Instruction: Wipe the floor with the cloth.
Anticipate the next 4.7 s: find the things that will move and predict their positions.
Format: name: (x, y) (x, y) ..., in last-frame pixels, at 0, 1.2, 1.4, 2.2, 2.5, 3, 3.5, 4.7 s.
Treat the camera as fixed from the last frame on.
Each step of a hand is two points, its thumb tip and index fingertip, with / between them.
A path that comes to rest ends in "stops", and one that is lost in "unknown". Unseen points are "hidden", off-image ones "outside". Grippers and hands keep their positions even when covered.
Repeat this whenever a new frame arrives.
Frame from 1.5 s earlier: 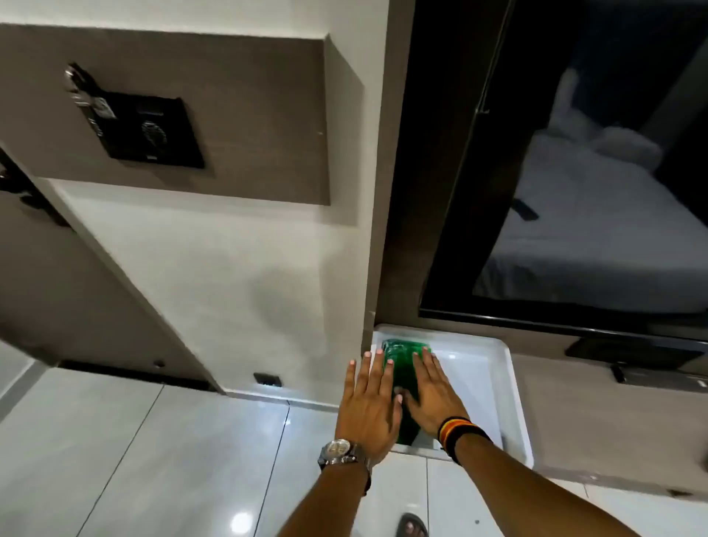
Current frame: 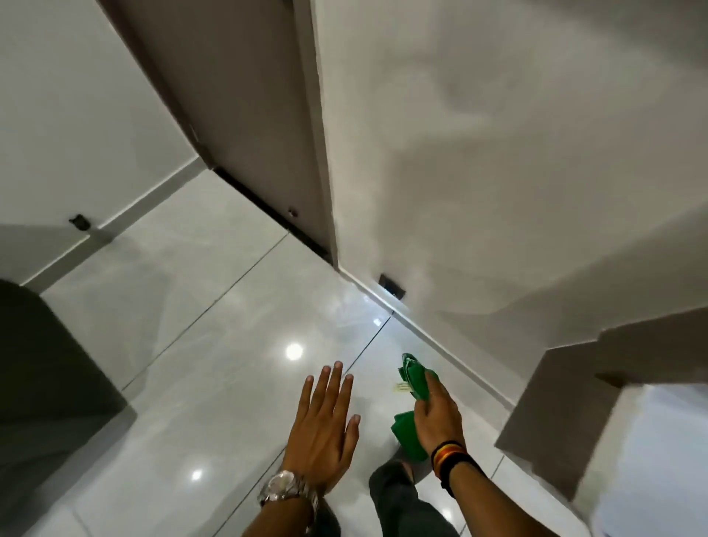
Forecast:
green cloth: (413, 407) (419, 363) (420, 354) (358, 320) (372, 314) (350, 296) (358, 301) (350, 298)
left hand: (358, 414)/(350, 375) (332, 334)/(322, 317) stops
right hand: (421, 402)/(428, 371) (414, 371)/(422, 357) (416, 361)/(421, 346) (352, 327)/(346, 313) (370, 320)/(371, 305) (342, 299)/(344, 285) (356, 304)/(352, 292) (339, 302)/(340, 287)

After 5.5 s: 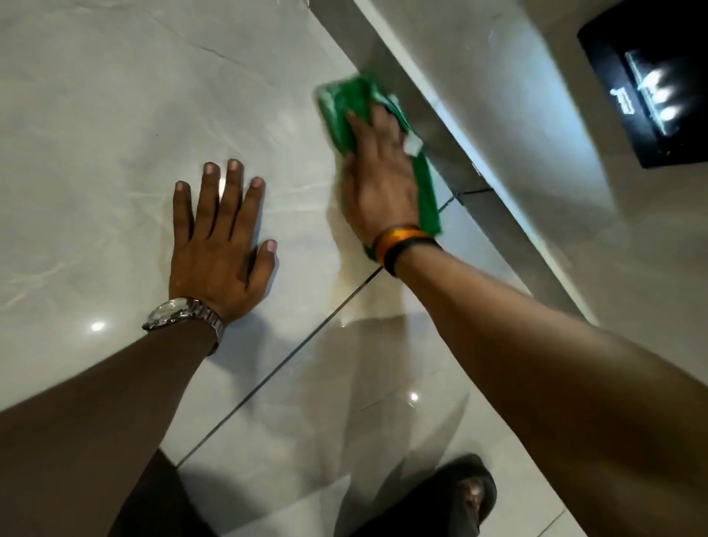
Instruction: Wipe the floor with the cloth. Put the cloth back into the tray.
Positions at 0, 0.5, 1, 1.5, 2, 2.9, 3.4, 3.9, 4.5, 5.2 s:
green cloth: (378, 161) (502, 304) (333, 94) (318, 79) (433, 250) (378, 150) (346, 440) hidden hidden hidden
left hand: (265, 236)/(247, 171) (262, 233)/(246, 172) (264, 237)/(247, 173) (264, 234)/(247, 174) (267, 239)/(249, 177) (264, 239)/(247, 176) (180, 391)/(163, 313) unknown
right hand: (353, 160)/(354, 119) (481, 329)/(489, 292) (321, 119)/(297, 74) (305, 100)/(286, 48) (410, 266)/(415, 227) (359, 164)/(349, 122) (386, 456)/(359, 397) unknown

